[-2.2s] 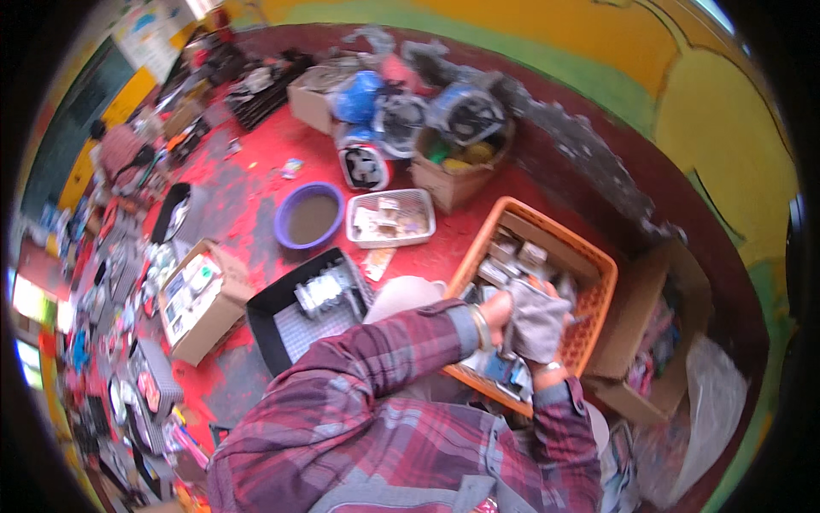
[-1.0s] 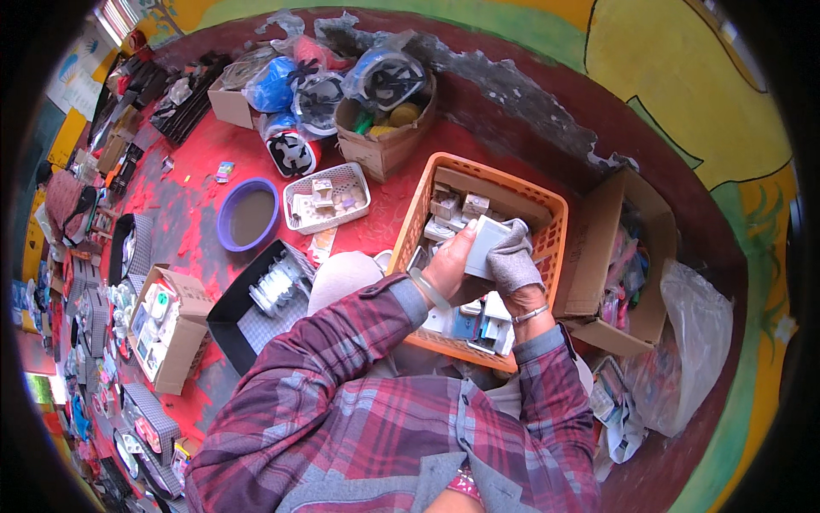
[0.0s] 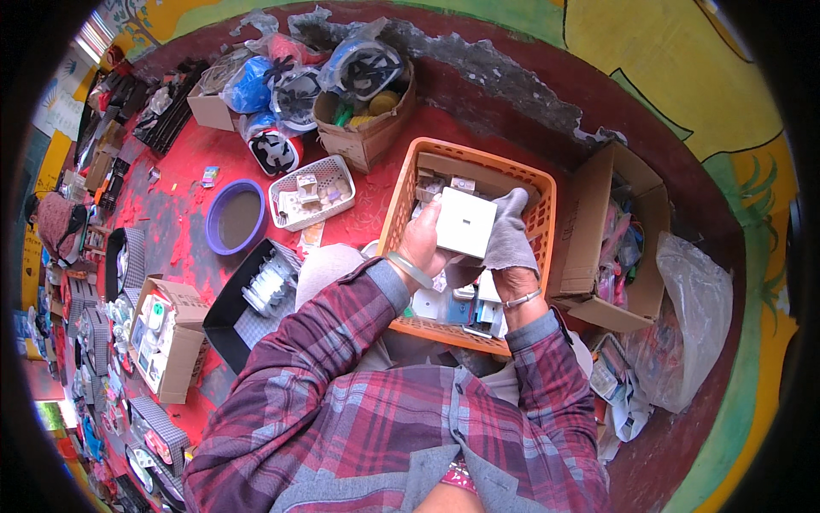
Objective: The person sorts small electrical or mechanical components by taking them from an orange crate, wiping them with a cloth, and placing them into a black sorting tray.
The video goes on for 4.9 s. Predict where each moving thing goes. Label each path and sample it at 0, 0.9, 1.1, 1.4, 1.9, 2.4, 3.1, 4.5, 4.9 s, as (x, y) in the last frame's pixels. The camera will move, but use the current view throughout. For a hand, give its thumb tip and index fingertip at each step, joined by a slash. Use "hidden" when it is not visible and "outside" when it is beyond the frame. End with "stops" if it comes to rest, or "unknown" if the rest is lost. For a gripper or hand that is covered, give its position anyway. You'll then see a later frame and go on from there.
gray wiping cloth: (509, 237) (521, 230) (518, 229) (508, 242) (537, 232) (514, 238) (538, 229) (523, 234) (517, 250)
white square wall socket plate: (465, 223) (475, 245) (467, 221) (475, 239) (487, 241) (482, 237) (485, 220) (469, 234) (481, 248)
left hand: (438, 201)/(462, 198) (451, 214)/(475, 221) (440, 196)/(469, 200) (471, 223)/(485, 221) (468, 230)/(471, 229) (479, 241)/(476, 235) (461, 209)/(470, 204) (443, 201)/(486, 213) (470, 220)/(495, 235)
right hand: (499, 221)/(494, 201) (529, 205)/(507, 201) (526, 222)/(503, 206) (502, 216)/(494, 202) (527, 202)/(516, 216) (501, 216)/(499, 202) (544, 210)/(523, 194) (519, 218)/(506, 212) (514, 219)/(503, 210)

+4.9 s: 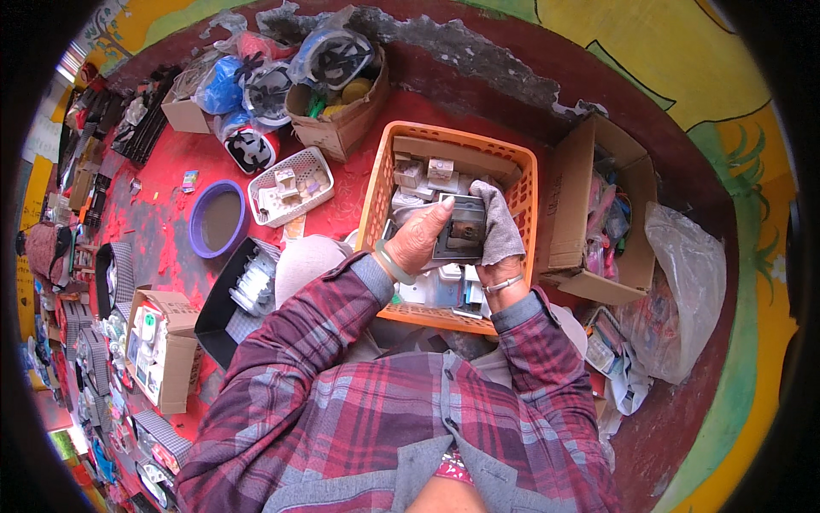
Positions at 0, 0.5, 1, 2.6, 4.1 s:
gray wiping cloth: (500, 227) (508, 225) (483, 273) (531, 255) (548, 255)
white square wall socket plate: (461, 227) (349, 178) (262, 320) hidden hidden
left hand: (448, 199)/(475, 213) (308, 159)/(340, 149) (258, 319)/(262, 312) (259, 242)/(262, 248) (397, 228)/(394, 226)
right hand: (493, 195)/(482, 186) (530, 186)/(522, 191) (505, 230)/(497, 237) (558, 244)/(539, 229) (517, 248)/(534, 214)

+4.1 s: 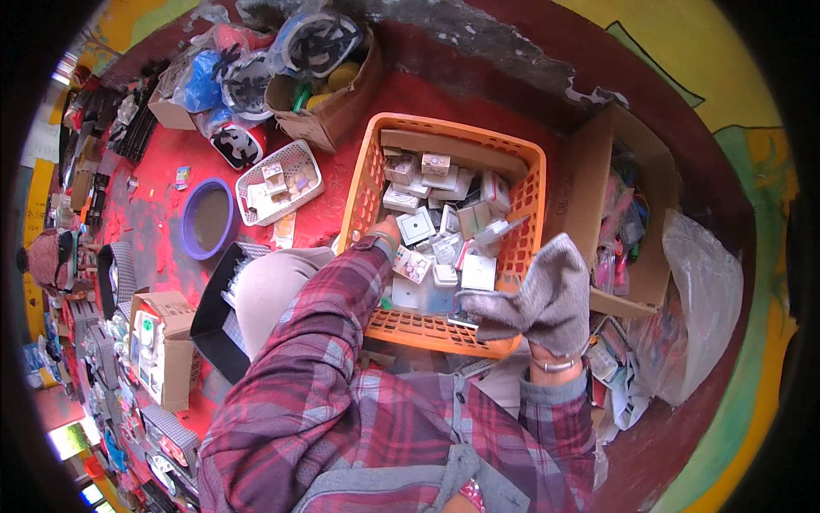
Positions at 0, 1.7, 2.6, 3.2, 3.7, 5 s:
gray wiping cloth: (545, 299) (505, 242) (509, 235) (486, 246) (479, 250) (498, 232)
square socket plate with gray metal back: hidden (447, 274) (457, 224) (443, 269) (439, 279) (452, 266)
left hand: (390, 227)/(387, 224) (444, 231)/(449, 232) (441, 214)/(454, 203) (444, 231)/(454, 227) (442, 239)/(450, 236) (444, 236)/(447, 248)
right hand: (508, 288)/(534, 246) (459, 235)/(450, 209) (497, 198)/(486, 194) (465, 271)/(446, 215) (450, 267)/(443, 216) (469, 219)/(461, 208)

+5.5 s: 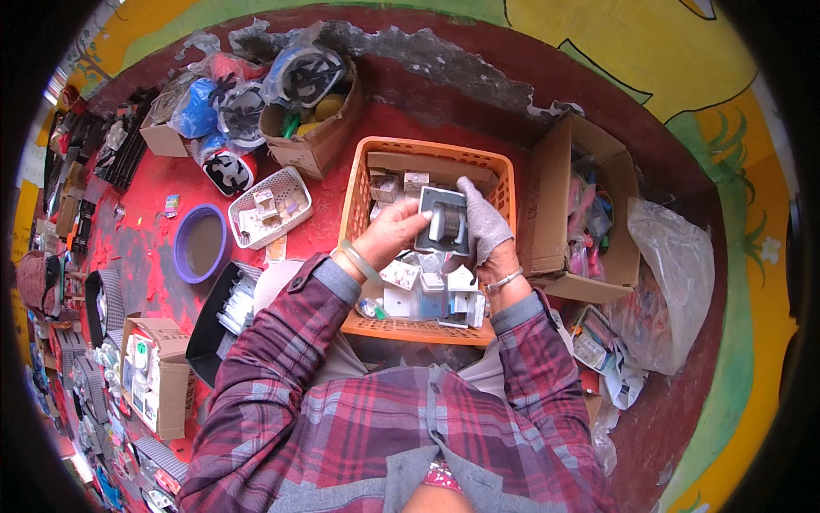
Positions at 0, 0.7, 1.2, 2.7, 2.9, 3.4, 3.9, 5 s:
gray wiping cloth: (484, 222) (469, 230) (469, 232) (468, 242) (465, 242) (463, 243) (471, 238) (471, 259)
square socket plate with gray metal back: (443, 222) (432, 247) (420, 201) (437, 275) (435, 276) (430, 274) (439, 271) (416, 258)
left hand: (429, 211)/(440, 212) (427, 215)/(431, 219) (399, 186)/(406, 187) (435, 241)/(442, 232) (437, 240)/(437, 235) (451, 248)/(441, 236) (451, 239)/(444, 230) (393, 240)/(408, 243)
right hand: (468, 187)/(451, 192) (442, 217)/(431, 202) (436, 209)/(438, 198) (448, 244)/(440, 234) (443, 239)/(438, 229) (436, 239)/(434, 233) (448, 229)/(445, 216) (471, 223)/(458, 231)

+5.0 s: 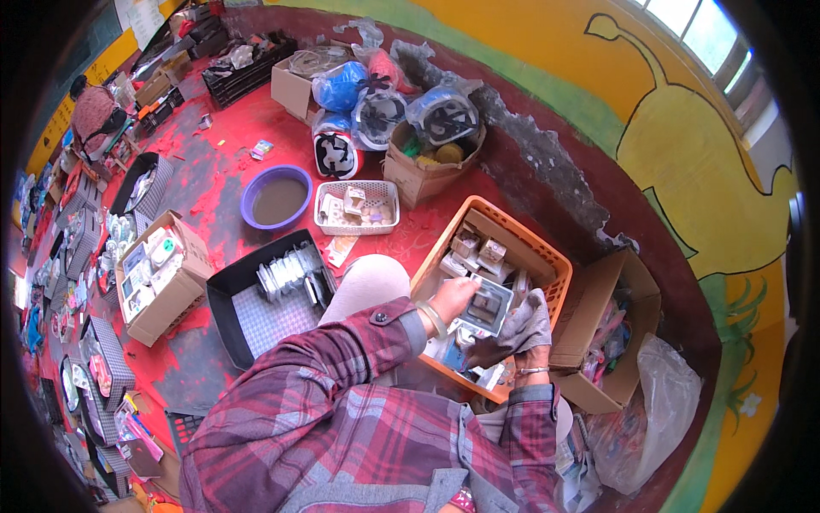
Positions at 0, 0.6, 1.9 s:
square socket plate with gray metal back: (484, 305) (506, 321) (494, 324)
left hand: (475, 283)/(483, 291) (497, 309)/(499, 315) (494, 305)/(488, 319)
right hand: (537, 297)/(523, 299) (523, 304)/(515, 297) (520, 300)/(507, 297)

